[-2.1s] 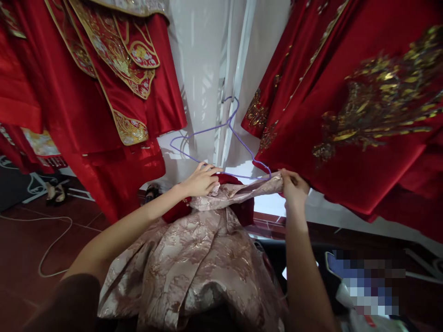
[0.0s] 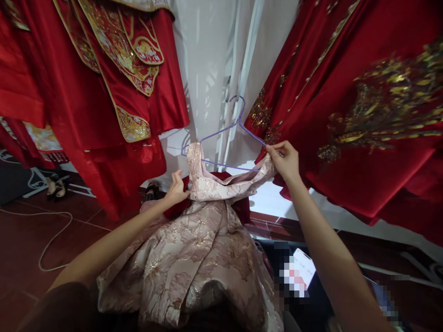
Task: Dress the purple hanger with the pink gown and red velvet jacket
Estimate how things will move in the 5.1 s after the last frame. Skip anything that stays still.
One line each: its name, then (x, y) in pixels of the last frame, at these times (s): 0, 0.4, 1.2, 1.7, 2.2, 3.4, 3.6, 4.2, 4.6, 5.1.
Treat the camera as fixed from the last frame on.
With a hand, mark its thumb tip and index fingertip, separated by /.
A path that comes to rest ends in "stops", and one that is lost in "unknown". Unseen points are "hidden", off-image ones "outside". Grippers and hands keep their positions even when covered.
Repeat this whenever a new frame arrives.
pink brocade gown: (197, 244) (197, 242) (200, 243) (199, 247) (194, 259) stops
red velvet jacket: (180, 201) (171, 178) (202, 161) (200, 162) (209, 156) (218, 178) (220, 180) (221, 182) stops
purple wire hanger: (232, 143) (230, 143) (232, 140) (233, 142) (232, 130) (235, 123) stops
left hand: (189, 190)/(184, 173) (177, 149)/(177, 150) (211, 127)/(210, 122) (216, 138)/(211, 142) (206, 140)/(200, 144) (210, 153)/(208, 149) (214, 157)/(212, 155) (220, 170)/(219, 163) (221, 175)/(221, 176) (225, 174)/(223, 178)
right hand: (267, 147)/(271, 150) (268, 147)/(271, 151) (263, 151)/(265, 155) (248, 147)/(249, 153) (253, 143)/(259, 135) (222, 159)/(230, 156) (228, 165)/(236, 162) (229, 170)/(228, 165) stops

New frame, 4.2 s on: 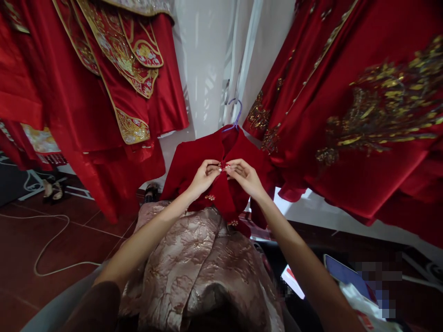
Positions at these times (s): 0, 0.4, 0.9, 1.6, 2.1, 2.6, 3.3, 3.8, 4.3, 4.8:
red velvet jacket: (221, 183) (222, 183) (223, 185) (223, 184) (222, 172) (220, 177) (219, 172) stops
left hand: (221, 171)/(219, 164) (222, 176)/(221, 177) (225, 175)/(223, 179) (227, 177)/(227, 179) (221, 183)/(228, 185) (204, 191)/(208, 182) (201, 188)/(203, 181) (204, 188)/(207, 180) (202, 185)/(203, 181) (201, 186)/(200, 179)
right hand: (229, 172)/(228, 166) (228, 172)/(226, 166) (230, 173)/(227, 164) (229, 173)/(225, 164) (244, 191)/(240, 177) (247, 187)/(250, 183) (208, 186)/(207, 179) (213, 185)/(213, 177) (208, 182)/(207, 175) (210, 185)/(209, 182)

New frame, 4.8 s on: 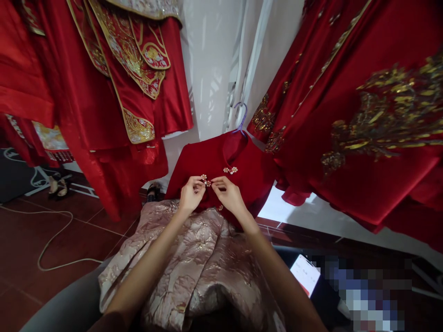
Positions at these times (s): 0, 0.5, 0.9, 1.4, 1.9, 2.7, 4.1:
left hand: (204, 187)/(203, 180) (207, 207)/(201, 188) (198, 205)/(191, 185) (197, 201)/(193, 186) (195, 200)/(195, 195) (202, 205)/(201, 200) (198, 204)/(197, 201)
right hand: (214, 187)/(212, 183) (228, 193)/(225, 193) (222, 210)/(219, 204) (220, 211)/(219, 204) (216, 212)/(222, 209) (206, 201)/(208, 202) (219, 194)/(217, 194)

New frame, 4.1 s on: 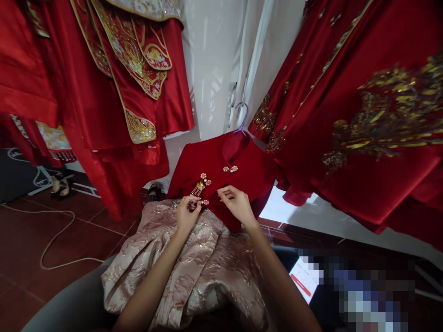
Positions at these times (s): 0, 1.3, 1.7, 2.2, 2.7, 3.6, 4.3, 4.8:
pink brocade gown: (202, 262) (202, 262) (202, 262) (202, 262) (202, 262) (202, 262) (202, 262) (202, 245)
red velvet jacket: (223, 177) (223, 177) (223, 178) (224, 179) (227, 180) (228, 181) (229, 160) (182, 196)
purple wire hanger: (241, 128) (241, 128) (241, 128) (241, 128) (241, 128) (241, 128) (241, 128) (237, 146)
left hand: (199, 204)/(199, 201) (202, 204)/(201, 204) (210, 207)/(208, 207) (208, 181)/(210, 181) (228, 175)/(229, 174) (229, 164)/(232, 159) (184, 154)/(186, 155) (194, 151)/(194, 148)
right hand: (220, 194)/(218, 194) (207, 208)/(207, 202) (207, 211)/(210, 203) (221, 210)/(226, 209) (224, 216)/(231, 214) (238, 152)/(239, 149) (255, 154)/(263, 163) (268, 158)/(268, 162)

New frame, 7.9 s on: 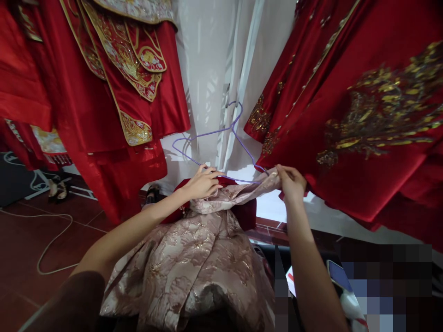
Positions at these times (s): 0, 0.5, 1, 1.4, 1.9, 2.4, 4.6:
pink brocade gown: (197, 254) (198, 252) (194, 245) (195, 245) (195, 243) (195, 243) (195, 249)
red velvet jacket: (225, 184) (225, 184) (225, 184) (225, 184) (225, 184) (176, 198) (201, 164)
left hand: (223, 187)/(219, 189) (226, 175)/(226, 179) (178, 156)/(178, 163) (195, 144)/(193, 152) (186, 180)/(178, 168) (182, 190)/(185, 186) (200, 144)/(202, 138)
right hand: (276, 164)/(277, 166) (263, 153)/(263, 154) (268, 148)/(270, 152) stops

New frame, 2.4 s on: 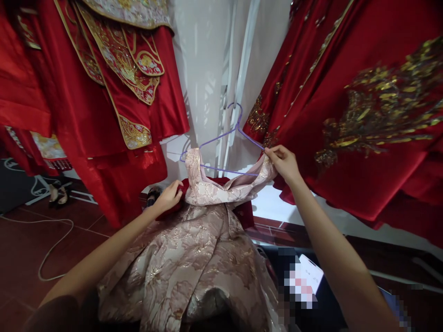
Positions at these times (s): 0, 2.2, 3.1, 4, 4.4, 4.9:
red velvet jacket: (176, 201) (200, 166) (216, 164) (221, 165) (219, 168) (218, 182)
purple wire hanger: (232, 149) (227, 147) (231, 140) (232, 130) stops
left hand: (182, 192)/(185, 189) (199, 146)/(200, 140) (207, 149)/(204, 145) (205, 155)/(204, 144) (201, 166)/(200, 162) (218, 168)/(221, 166)

